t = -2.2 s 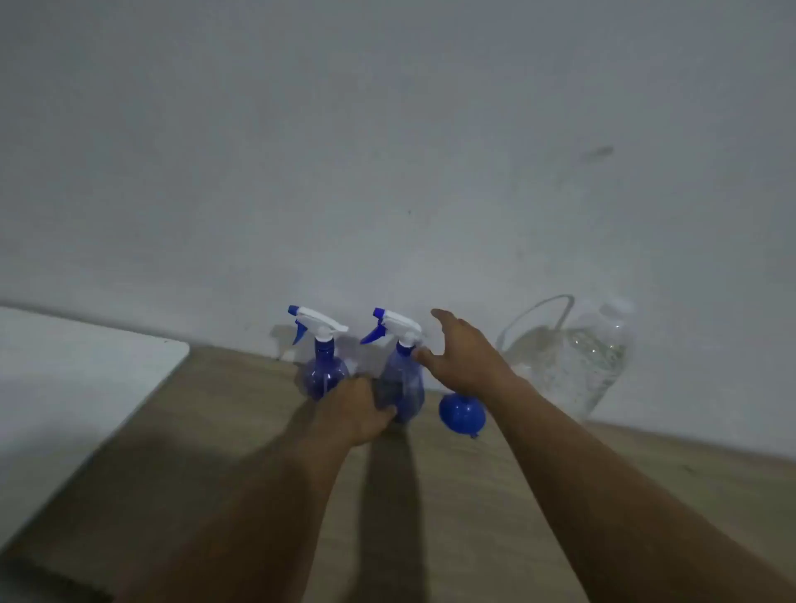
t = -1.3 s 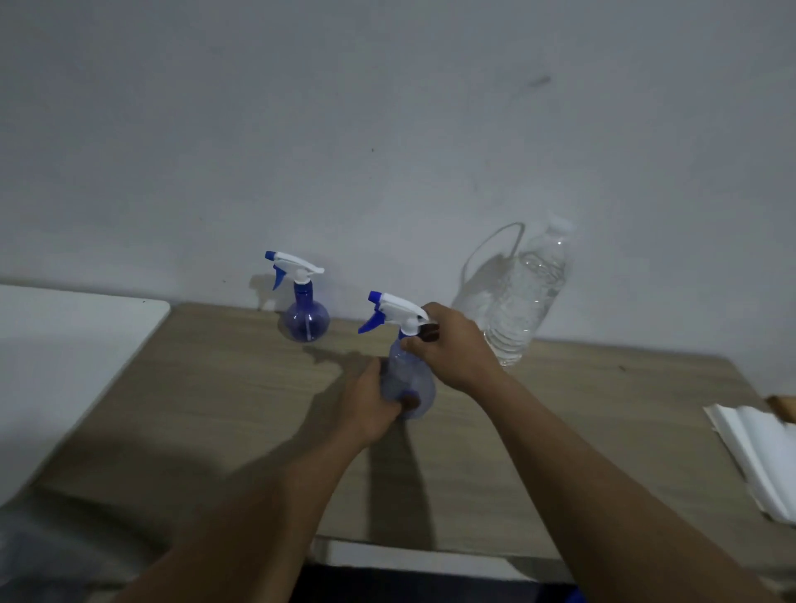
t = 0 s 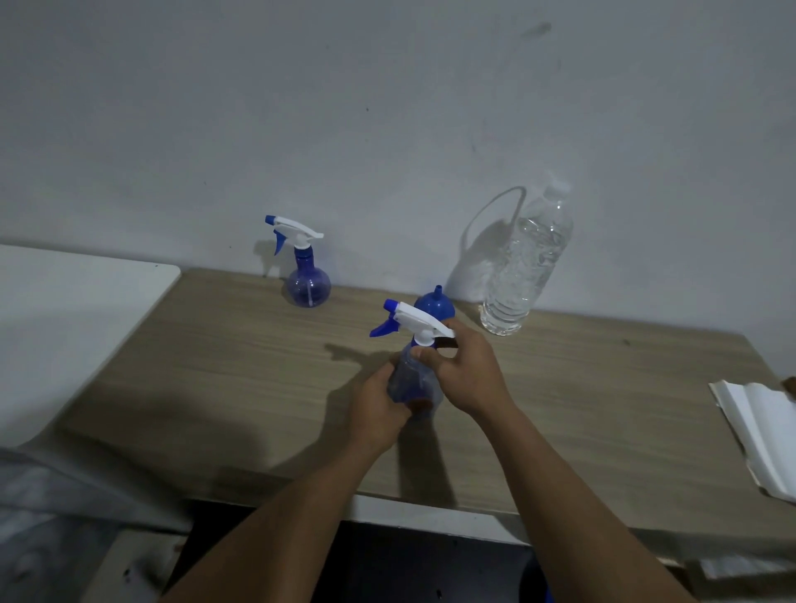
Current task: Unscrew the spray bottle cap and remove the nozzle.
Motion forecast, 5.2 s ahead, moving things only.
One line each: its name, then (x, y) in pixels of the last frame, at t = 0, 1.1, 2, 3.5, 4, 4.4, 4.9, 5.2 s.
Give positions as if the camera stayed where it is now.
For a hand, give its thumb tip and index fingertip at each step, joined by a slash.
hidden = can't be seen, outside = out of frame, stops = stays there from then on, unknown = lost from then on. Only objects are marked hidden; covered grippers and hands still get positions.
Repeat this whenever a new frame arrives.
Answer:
white and blue spray nozzle with tube: (418, 322) (423, 332) (423, 331) (420, 325) (427, 274) (500, 193) (481, 356) (467, 377)
left hand: (423, 400)/(406, 362) (426, 397)/(408, 367) (417, 399)/(408, 369) (404, 381)/(403, 350) (404, 375)/(412, 379) (419, 392)/(409, 355) (421, 404)/(406, 351) (420, 397)/(406, 347)
right hand: (414, 351)/(423, 339) (417, 352)/(423, 325) (418, 351)/(419, 327) (413, 345)/(415, 326) (424, 300)/(441, 254) (492, 227)/(528, 182) (484, 375)/(495, 370) (475, 391)/(482, 390)

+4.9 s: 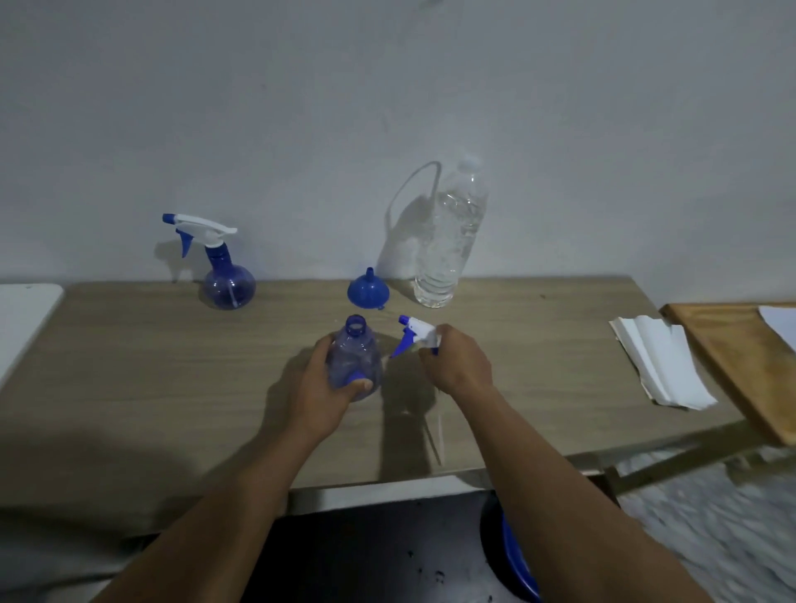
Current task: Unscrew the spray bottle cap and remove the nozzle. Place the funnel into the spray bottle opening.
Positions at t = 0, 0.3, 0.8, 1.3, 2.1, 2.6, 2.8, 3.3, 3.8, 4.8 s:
white and blue spray nozzle with tube: (420, 333) (409, 356) (399, 355) (410, 359) stops
blue plastic funnel: (368, 290) (368, 290) (368, 290) (366, 289) (374, 279) (376, 273) (357, 284) (336, 292) (336, 302) (342, 307)
left hand: (369, 389)/(346, 339) (367, 383)/(346, 336) (368, 379)/(343, 333) (360, 382)/(337, 336) (363, 378)/(338, 332) (363, 383)/(336, 336) (363, 384)/(333, 336) (362, 382)/(332, 337) (363, 381)/(332, 331) (360, 384)/(325, 338)
right hand: (425, 349)/(434, 343) (419, 366)/(425, 363) (410, 333)/(425, 325) (355, 307)/(376, 285) (365, 295)/(388, 261) (361, 284)/(376, 249) (349, 289)/(365, 262) (334, 307)/(364, 251) (338, 335)/(361, 279) (340, 320)/(369, 269)

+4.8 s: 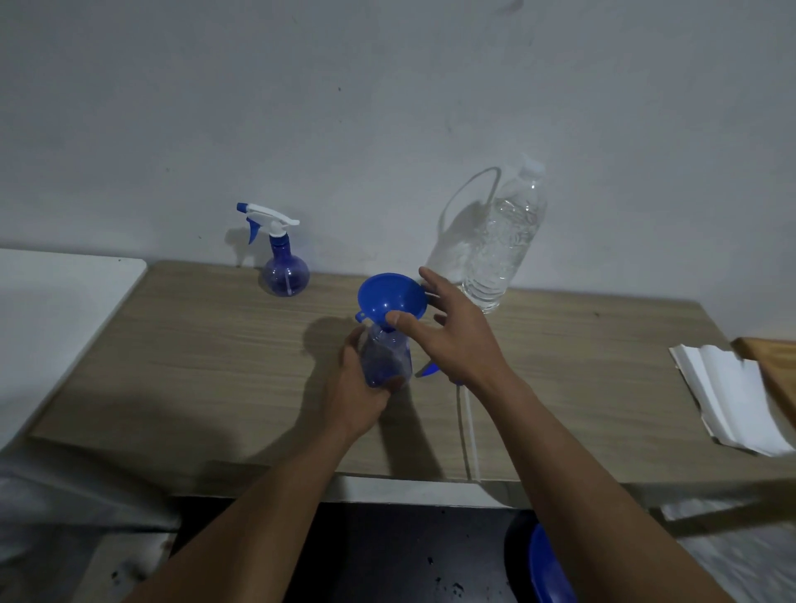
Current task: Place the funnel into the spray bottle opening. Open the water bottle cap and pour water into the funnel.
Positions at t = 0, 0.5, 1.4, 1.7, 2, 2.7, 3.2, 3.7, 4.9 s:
large clear water bottle: (505, 240) (505, 240) (511, 237) (526, 253) (547, 284) (543, 300) stops
small white bottle cap: (532, 168) (532, 168) (538, 167) (554, 185) (577, 211) (589, 227) (592, 226) (589, 226) (555, 391)
left hand: (400, 379)/(371, 330) (478, 369)/(461, 353) (532, 261)/(488, 237) (544, 280)/(501, 252) (569, 311)/(520, 272) (582, 326)/(532, 293) (595, 321)/(533, 277) (582, 326)/(533, 280) (580, 330)/(529, 282)
right hand: (389, 312)/(420, 267) (510, 245)/(534, 217) (531, 166)/(539, 172) (550, 181)/(556, 187) (575, 205)/(579, 212) (585, 230)/(588, 216) (590, 229)/(587, 220) (579, 225)/(583, 221) (558, 401)/(545, 392)

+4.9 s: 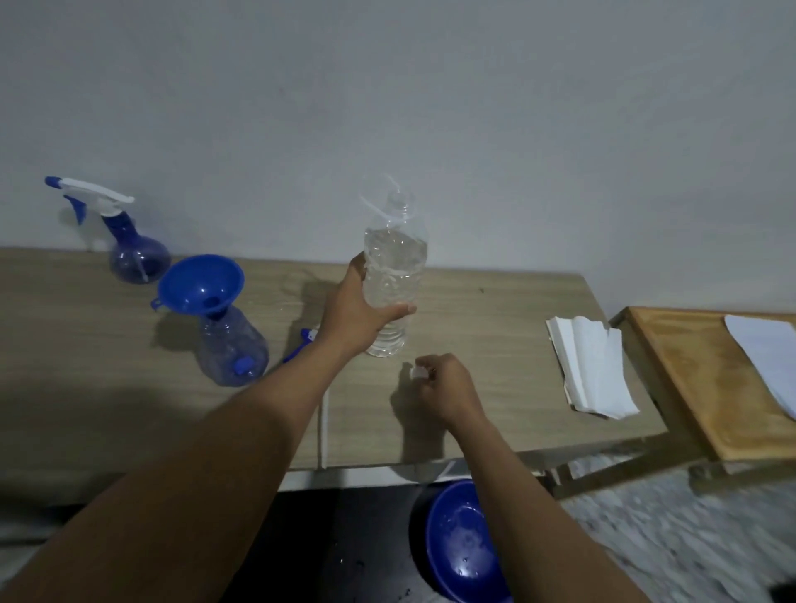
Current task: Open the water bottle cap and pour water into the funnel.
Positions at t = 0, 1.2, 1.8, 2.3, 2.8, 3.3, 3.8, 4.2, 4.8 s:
large clear water bottle: (393, 276) (385, 286) (364, 269) (287, 293) (252, 373) (264, 366) (289, 370) (298, 366) (247, 354)
small white bottle cap: (420, 370) (410, 384) stops
left hand: (419, 308)/(378, 260) (250, 315)/(135, 309) (239, 297)/(163, 254) (228, 292)/(176, 255) (224, 302)/(185, 265) (226, 301)/(190, 266) (229, 297)/(195, 261) (229, 299)/(199, 263) (228, 299)/(195, 270)
right hand: (419, 380)/(411, 371) (373, 270)/(411, 243) (372, 247)/(426, 165) (326, 259)/(362, 147) (284, 330)/(260, 226) (286, 325)/(232, 235) (291, 328)/(234, 248) (291, 325)/(230, 244) (274, 325)/(221, 234)

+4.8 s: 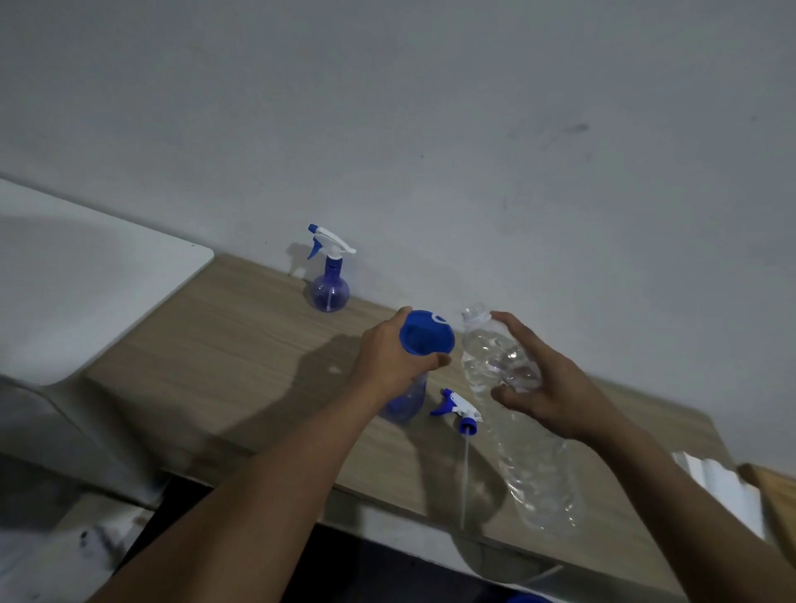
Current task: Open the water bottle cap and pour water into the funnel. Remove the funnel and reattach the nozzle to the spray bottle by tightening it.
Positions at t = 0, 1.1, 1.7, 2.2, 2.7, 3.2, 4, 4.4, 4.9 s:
blue plastic funnel: (427, 334) (432, 335) (433, 335) (434, 337) (430, 332) (435, 324) (470, 313) (447, 337) (429, 351)
large clear water bottle: (520, 416) (565, 375) (569, 383) (567, 373) stops
left hand: (453, 358)/(426, 326) (453, 357)/(425, 315) (450, 359)/(429, 325) (459, 360)/(414, 303) (423, 382)/(397, 320) (412, 397)/(404, 367) (413, 394)/(403, 366) (413, 395)/(402, 360) (413, 396)/(406, 360)
right hand: (495, 391)/(491, 315) (559, 358)/(620, 332) (550, 357)/(634, 330) (555, 320)/(642, 291) (409, 340)/(445, 296) (417, 339)/(431, 298) (461, 327)/(479, 293) (434, 353)/(453, 334) (418, 373)/(439, 348)

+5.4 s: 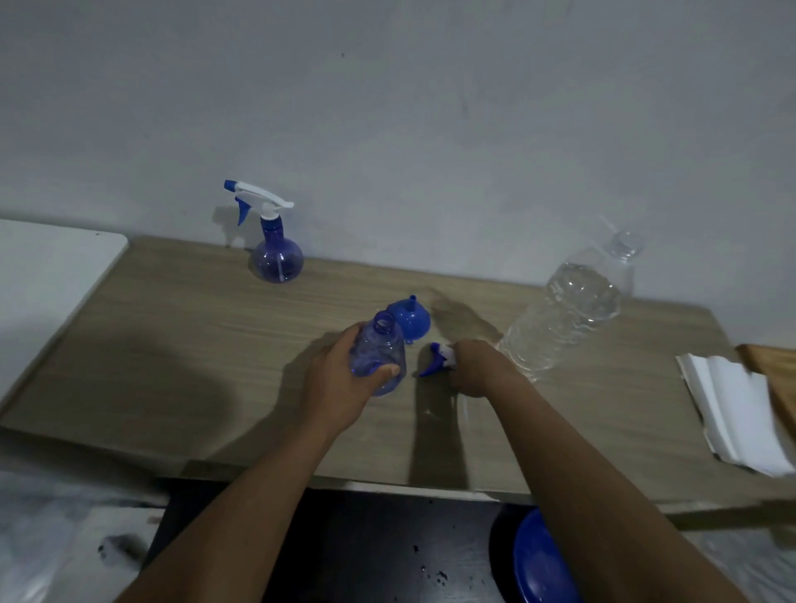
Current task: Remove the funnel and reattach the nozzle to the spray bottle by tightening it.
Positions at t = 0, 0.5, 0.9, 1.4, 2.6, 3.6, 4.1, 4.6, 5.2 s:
white and blue spray nozzle with tube: (445, 358) (471, 286) (447, 170) (386, 273) (370, 298) (380, 294) (390, 299) (387, 296) (387, 293)
right hand: (451, 371)/(455, 363) (469, 298)/(475, 281) (442, 189)/(464, 160) (383, 292)/(394, 267) (383, 329)/(373, 292) (378, 332)/(383, 315) (374, 334)/(384, 318) (378, 326)/(382, 314) (383, 324)/(376, 314)

